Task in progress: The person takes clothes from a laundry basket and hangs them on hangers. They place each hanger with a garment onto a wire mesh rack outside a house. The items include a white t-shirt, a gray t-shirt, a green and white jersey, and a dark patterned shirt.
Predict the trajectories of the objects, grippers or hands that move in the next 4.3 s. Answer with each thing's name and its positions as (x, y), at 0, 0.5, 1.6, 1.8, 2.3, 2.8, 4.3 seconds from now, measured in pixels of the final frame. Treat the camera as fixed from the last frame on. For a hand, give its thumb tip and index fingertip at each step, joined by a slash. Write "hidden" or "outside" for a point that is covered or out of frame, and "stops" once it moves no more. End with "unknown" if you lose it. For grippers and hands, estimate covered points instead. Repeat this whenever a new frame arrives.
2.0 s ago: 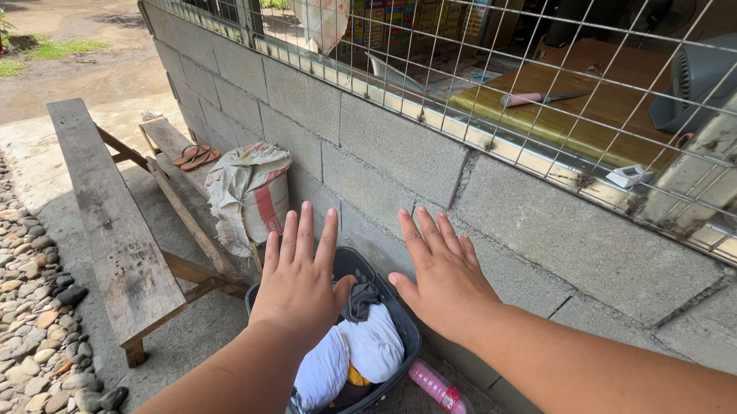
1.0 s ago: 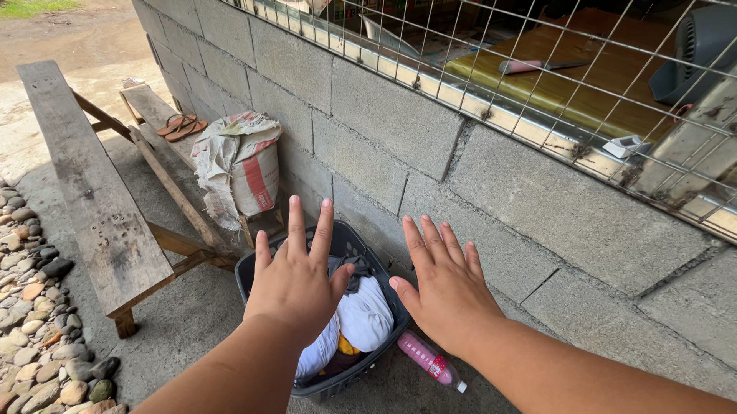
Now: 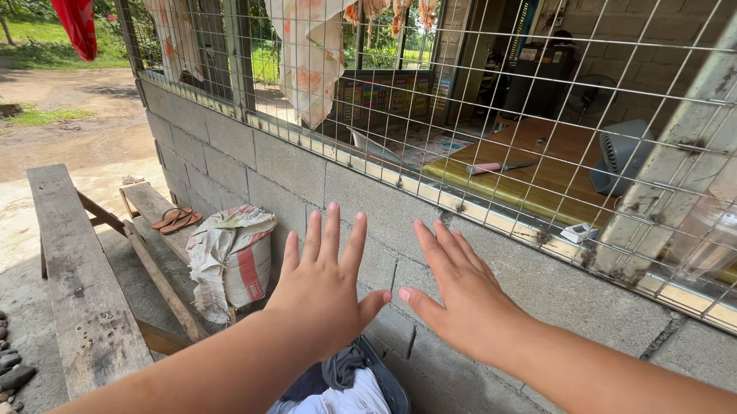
left hand: (389, 293)/(361, 208) (587, 287)/(576, 199) unknown
right hand: (404, 294)/(419, 225) (602, 300)/(636, 230) unknown

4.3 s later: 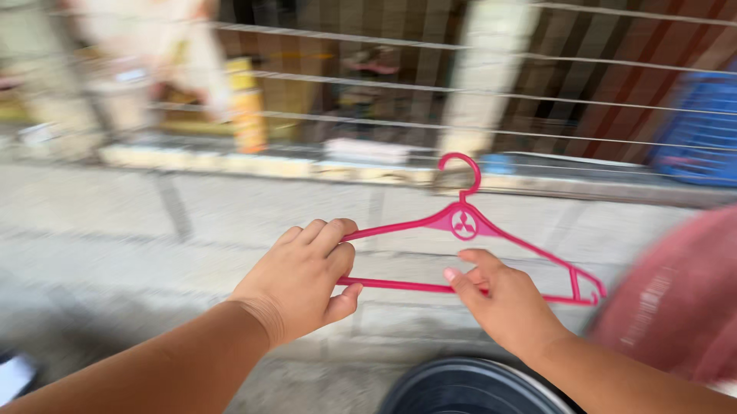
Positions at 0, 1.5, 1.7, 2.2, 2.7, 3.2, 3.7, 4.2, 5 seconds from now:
pink plastic hanger: (463, 236) outside outside (14, 333) outside outside outside outside outside
left hand: (353, 289)/(337, 271) outside outside outside outside outside outside outside outside
right hand: (451, 278)/(463, 257) outside outside outside outside outside outside outside outside

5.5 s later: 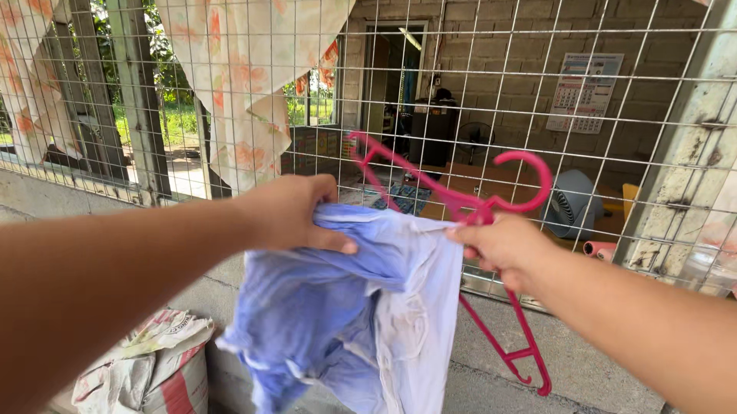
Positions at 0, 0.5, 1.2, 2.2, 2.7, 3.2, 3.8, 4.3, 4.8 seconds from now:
pink plastic hanger: (466, 219) (472, 207) (407, 235) (487, 196) (437, 177) (446, 130) (433, 197) (274, 199) (186, 212)
white t-shirt with blue print: (357, 310) (350, 288) (327, 234) (380, 280) (355, 274) (389, 247) (351, 285) (211, 363) outside
left hand: (349, 254)/(327, 211) (368, 147)/(362, 158) (330, 48)/(337, 90) (367, 155)/(389, 160) (365, 133)/(359, 164) (418, 271)/(397, 282) (326, 163)/(315, 175) (234, 223)/(242, 229) (170, 258)/(150, 237)
right hand: (451, 237)/(458, 237) (456, 211)/(459, 206) (373, 219)/(382, 218) (443, 163)/(461, 198) (404, 170)/(406, 177) (414, 121)/(413, 128) (411, 201)/(422, 213) (246, 234)/(260, 224) (153, 245)/(158, 244)

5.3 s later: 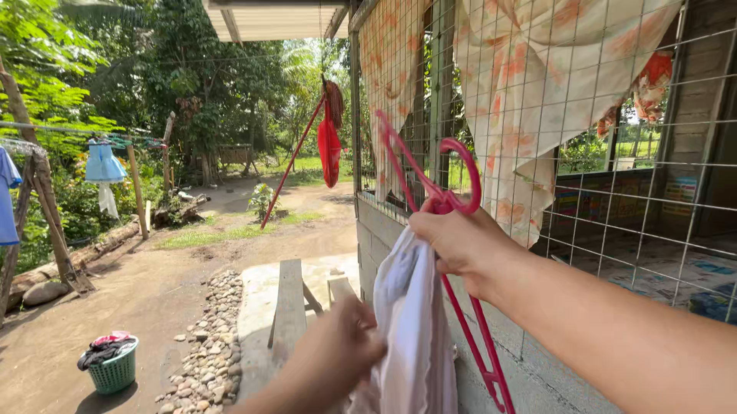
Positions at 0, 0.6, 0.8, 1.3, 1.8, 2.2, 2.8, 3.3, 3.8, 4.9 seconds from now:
pink plastic hanger: (443, 219) (517, 210) (545, 228) (537, 182) (619, 214) (511, 253) (570, 250) (634, 197) (643, 222) (627, 230)
white t-shirt with blue print: (409, 334) (462, 343) (455, 343) (449, 313) (373, 298) (448, 310) (456, 284) (476, 261) (488, 281) (445, 272)
left hand: (378, 328)/(356, 325) (405, 364)/(392, 352) (373, 302)/(376, 292) (345, 281)/(390, 226) (335, 230)/(390, 205) (487, 241)/(517, 213) (386, 258)/(372, 262) (404, 200)/(403, 209) (438, 267)/(443, 310) (310, 171)/(291, 168)
right hand: (414, 226)/(421, 223) (486, 231)/(491, 229) (513, 244)/(524, 242) (511, 201)/(517, 195) (588, 202)/(574, 240) (493, 250)/(483, 271) (553, 230)/(551, 265) (624, 165)/(617, 210) (625, 196)/(620, 242) (614, 203)/(608, 253)

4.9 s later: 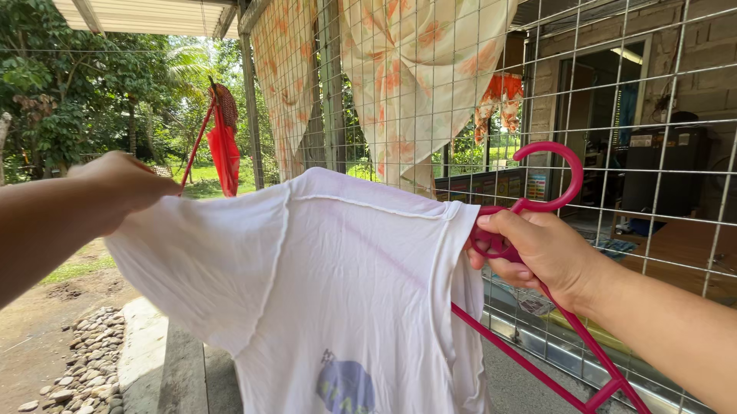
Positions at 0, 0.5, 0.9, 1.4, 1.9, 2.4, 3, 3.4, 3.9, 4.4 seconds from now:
pink plastic hanger: (489, 239) (427, 233) (396, 237) (357, 267) (361, 206) (259, 205) (304, 217) (361, 189) (379, 169) (412, 160)
white t-shirt with blue print: (340, 293) (326, 302) (318, 318) (294, 317) (252, 303) (212, 326) (296, 334) (377, 307) (431, 305) (441, 309)
left hand: (185, 193)/(162, 189) (348, 217)/(322, 245) (370, 249)/(333, 246) (344, 182)/(335, 194) (296, 192)/(288, 186) (205, 203)/(184, 211) (250, 224)/(231, 224) (300, 200)/(284, 201) (455, 269)/(436, 230) (358, 260)/(353, 220)
right hand: (478, 215)/(476, 261) (419, 213)/(415, 250) (383, 222)/(380, 257) (351, 250)/(345, 281) (421, 199)/(327, 256) (429, 372)/(453, 354) (435, 247)/(444, 233) (399, 193)/(410, 198) (410, 162)/(411, 177) (444, 154)/(443, 163)

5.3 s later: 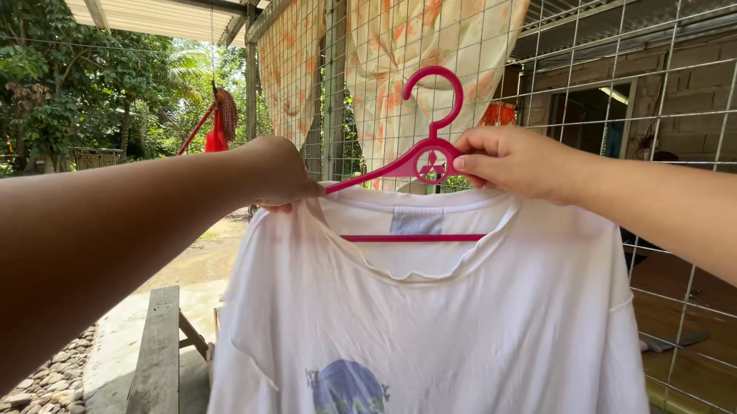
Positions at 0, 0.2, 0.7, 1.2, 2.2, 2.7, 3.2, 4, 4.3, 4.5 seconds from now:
pink plastic hanger: (428, 175) (420, 196) (388, 210) (356, 185) (321, 167) (279, 169) (330, 162) (619, 180) outside outside
white t-shirt with blue print: (426, 316) (431, 319) (374, 333) (338, 317) (281, 306) (282, 301) (308, 308) (581, 341) (717, 379) outside
left hand: (310, 208)/(282, 210) (321, 186)/(304, 196) (406, 172)/(395, 190) (372, 145)/(368, 162) (340, 130)/(325, 148) (297, 137)/(284, 156) (344, 120)/(341, 143) (507, 175)/(499, 189) (632, 173)/(611, 184) outside
right hand: (458, 165)/(451, 173) (445, 190)/(437, 192) (421, 200)/(418, 212) (389, 174)/(387, 184) (476, 224)/(456, 231) (476, 180)/(472, 190) (423, 195)/(421, 156) (656, 184)/(668, 187) outside outside

